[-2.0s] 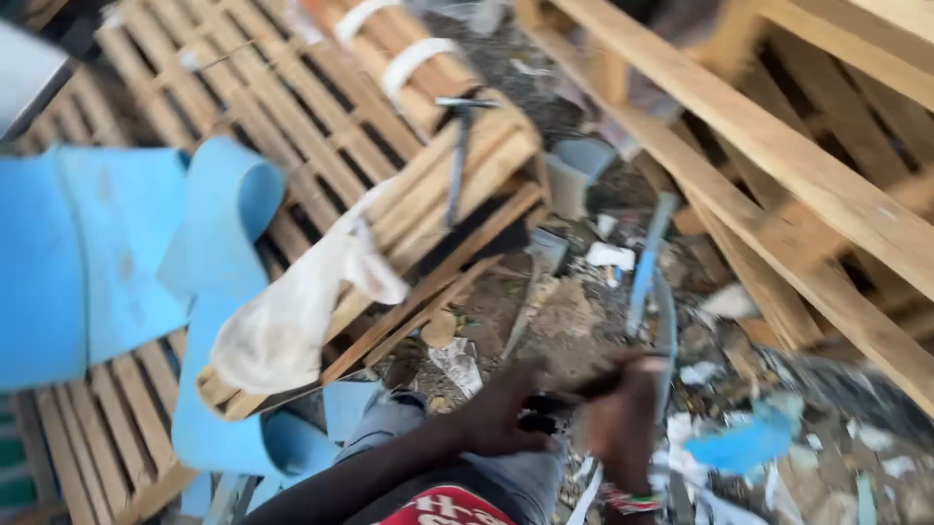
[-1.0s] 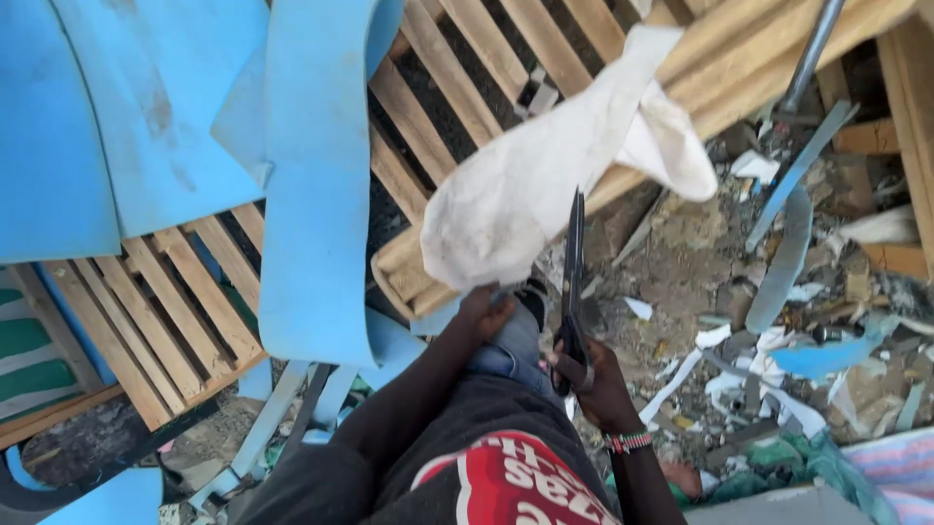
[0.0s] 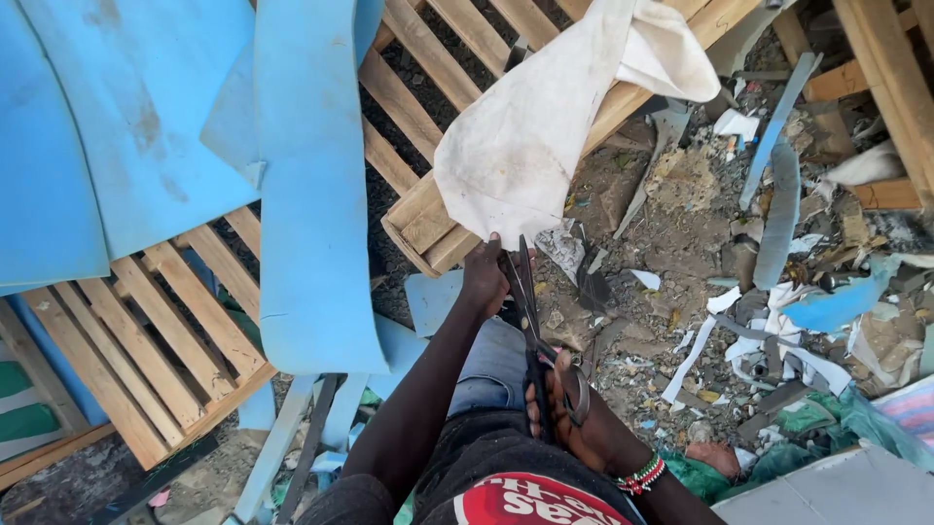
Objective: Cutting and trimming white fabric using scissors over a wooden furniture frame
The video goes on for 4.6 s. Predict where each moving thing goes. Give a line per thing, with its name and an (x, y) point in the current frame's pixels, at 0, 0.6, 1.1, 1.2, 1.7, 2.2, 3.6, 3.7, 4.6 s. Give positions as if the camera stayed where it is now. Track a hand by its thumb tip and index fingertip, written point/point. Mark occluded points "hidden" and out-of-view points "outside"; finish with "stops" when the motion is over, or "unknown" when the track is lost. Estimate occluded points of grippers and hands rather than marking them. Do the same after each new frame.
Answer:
large black-handled scissors: (533, 335) (536, 269) (533, 279) (535, 272) (549, 254) (547, 245) (561, 205) stops
long white fabric piece: (533, 131) (542, 110) (543, 129) (541, 126) (542, 129) (537, 134) (536, 133) (536, 137) (549, 110)
left hand: (494, 234)/(512, 242) (521, 221)/(541, 229) (517, 242)/(524, 275) (517, 243)/(524, 276) (523, 247)/(518, 286) (518, 254)/(512, 282) (470, 265)/(472, 268) (473, 251)/(457, 239) (555, 189)/(547, 178)
right hand: (566, 353)/(527, 400) (548, 279)/(516, 314) (545, 292)/(512, 322) (548, 286)/(514, 316) (565, 263)/(526, 296) (559, 252)/(527, 284) (565, 206)/(548, 243) (561, 207)/(543, 244) (575, 229)/(544, 260)

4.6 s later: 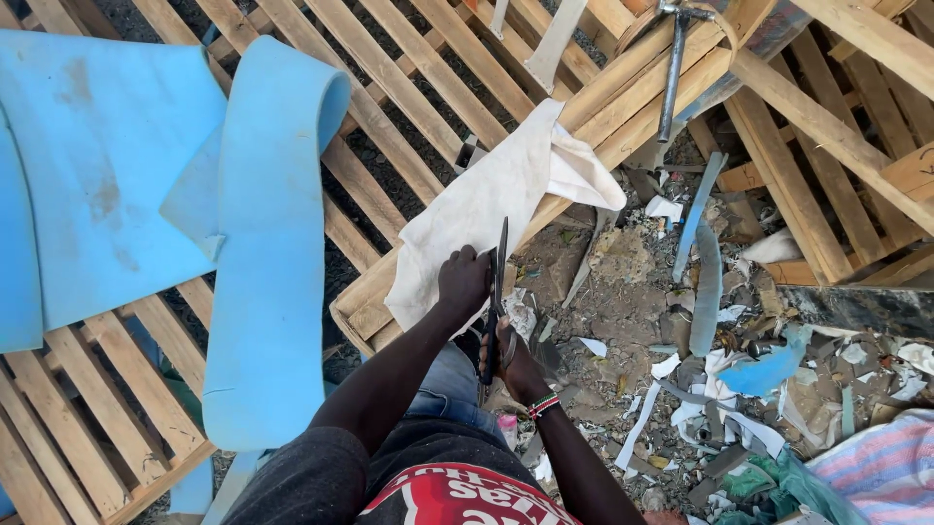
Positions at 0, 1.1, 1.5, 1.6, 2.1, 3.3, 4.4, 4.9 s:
large black-handled scissors: (496, 299) (506, 269) (509, 259) (510, 257) (504, 242) (485, 281) (485, 284) (488, 265)
long white fabric piece: (482, 211) (481, 219) (480, 223) (481, 221) (479, 229) (458, 234) (466, 229) (458, 232)
left hand: (491, 276)/(484, 265) (490, 310)/(487, 311) (488, 327)/(485, 325) (487, 332)/(486, 330) (482, 346)/(478, 349) (391, 378)/(379, 388) (474, 266)/(472, 260) (473, 271)/(473, 264)
right hand: (505, 317)/(479, 343) (513, 285)/(489, 310) (515, 267)/(493, 297) (513, 265)/(495, 296) (506, 252)/(493, 283) (495, 305)/(470, 325) (483, 312)/(464, 331) (491, 289)/(465, 308)

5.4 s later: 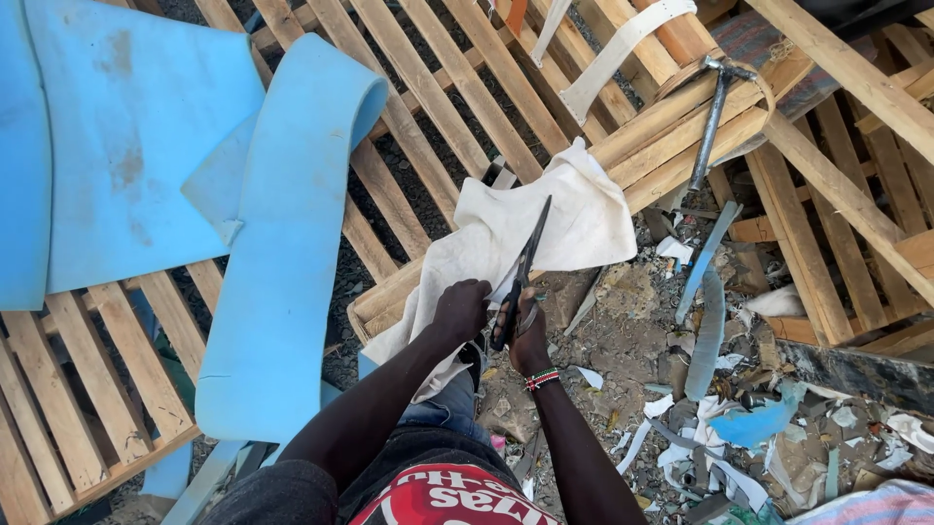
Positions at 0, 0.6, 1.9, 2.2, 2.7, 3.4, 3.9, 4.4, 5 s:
large black-handled scissors: (522, 273) (530, 251) (567, 207) (544, 228) (753, 55) (586, 313) (541, 368) (563, 389) (534, 493)
long white fabric piece: (489, 241) (492, 247) (489, 248) (488, 248) (475, 237) (477, 291) (479, 316) (471, 340) (465, 366)
folded white fabric offcut: hidden hidden hidden hidden (600, 210) (587, 235) stops
left hand: (488, 302)/(486, 298) (484, 313)/(481, 307) (482, 306)/(481, 302) (506, 292)/(504, 284) (474, 236)/(476, 242) (416, 347)/(398, 335) (440, 402)/(460, 388) (432, 451)/(449, 427) (426, 456)/(431, 444)
right hand: (535, 286)/(500, 307) (534, 256)/(510, 281) (539, 227)/(543, 251) (506, 271)/(522, 274) (649, 142)/(677, 136) (556, 347)/(566, 361) (522, 399)/(511, 409) (510, 420)/(522, 420) outside

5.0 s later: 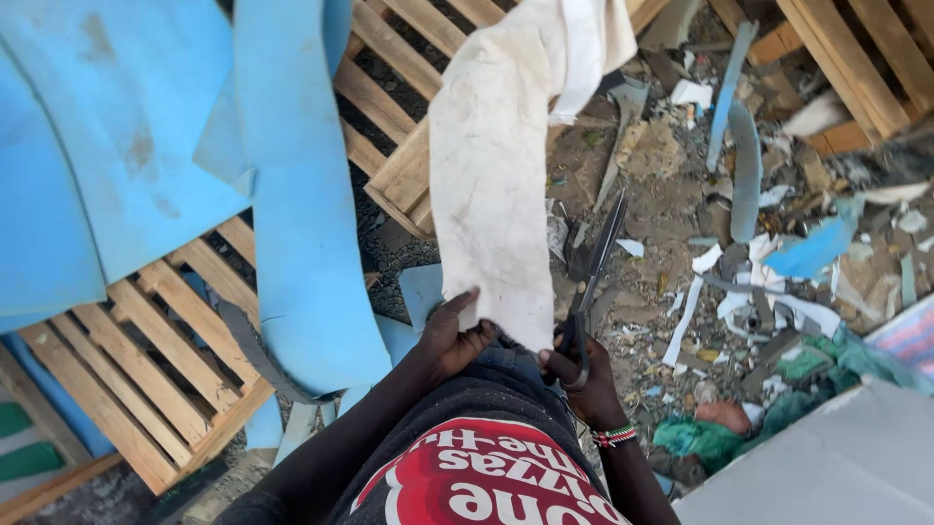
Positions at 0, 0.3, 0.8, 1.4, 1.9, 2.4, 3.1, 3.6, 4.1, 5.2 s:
large black-handled scissors: (590, 292) (585, 303) (519, 309) (452, 381) (450, 418) (444, 359) (443, 344) (459, 331) (468, 303) (469, 247)
long white fabric piece: (492, 197) (490, 196) (464, 170) (451, 173) (449, 178) (448, 176) (448, 178) (453, 172) (464, 174) (460, 166)
left hand: (477, 295)/(481, 292) (468, 313)/(472, 318) (405, 285)/(376, 272) (449, 313)/(440, 291) (456, 321)/(441, 278) (463, 328)/(453, 282) (459, 335)/(445, 293) (459, 340)/(463, 317) (462, 343)/(463, 331) (447, 369)/(454, 360)
right hand: (542, 352)/(552, 346) (531, 350)/(540, 349) (476, 358)/(482, 356) (445, 441)/(458, 449) (493, 425)/(463, 498) (465, 378)/(428, 421) (456, 359)/(428, 394) (474, 346)/(446, 382) (477, 318)/(459, 352) (473, 252)/(464, 287)

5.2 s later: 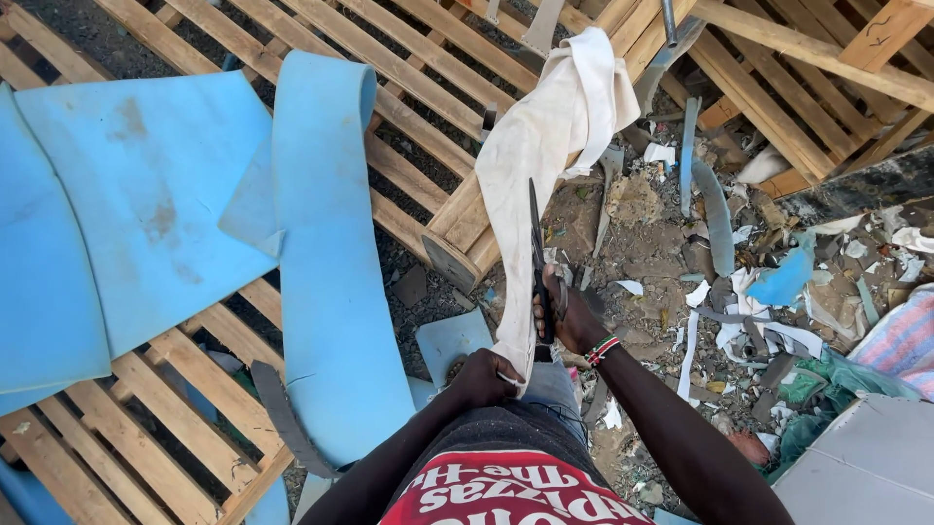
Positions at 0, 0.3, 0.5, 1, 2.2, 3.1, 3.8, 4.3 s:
large black-handled scissors: (539, 262) (546, 254) (536, 249) (550, 256) (523, 254) (513, 237) (498, 218) (505, 219)
long white fabric piece: (518, 197) (517, 198) (514, 180) (523, 167) (507, 186) (498, 178) (484, 201) (470, 202)
left hand: (518, 385)/(523, 377) (464, 336)/(467, 333) (439, 290)/(424, 276) (524, 236)/(517, 226) (510, 271)/(511, 273) (491, 305)/(494, 303) (460, 318)/(458, 310) (498, 216)/(482, 191)
right hand: (546, 265)/(532, 301) (550, 254)/(534, 290) (541, 249)/(528, 286) (558, 271)/(546, 304) (536, 256)/(521, 296) (521, 236)/(506, 273) (504, 223)/(494, 259) (512, 230)/(504, 266)

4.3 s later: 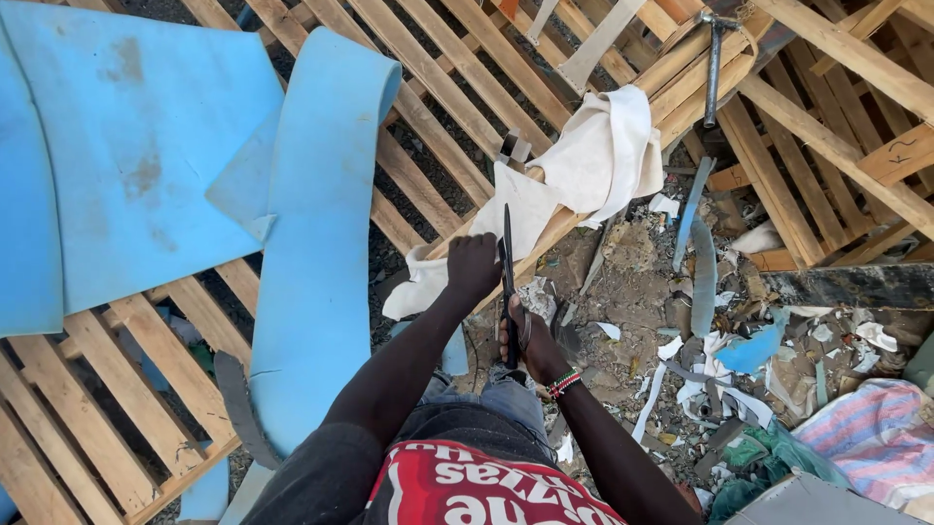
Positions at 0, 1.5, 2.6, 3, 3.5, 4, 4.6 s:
large black-handled scissors: (508, 284) (488, 278) (518, 238) (596, 158) (710, 133) (713, 95) outside
long white fabric piece: (474, 248) (473, 250) (496, 255) (536, 301) (556, 95) (657, 32) outside
left hand: (500, 268)/(488, 240) (480, 298)/(481, 292) (516, 324)/(505, 316) (570, 333)/(570, 323) (553, 89)/(535, 70) outside outside
right hand: (513, 299)/(497, 330) (488, 301)/(500, 325) (528, 265)/(522, 283) (595, 199)/(556, 211) (723, 171)/(680, 186) (706, 125)/(697, 143) (830, 54)/(817, 52)

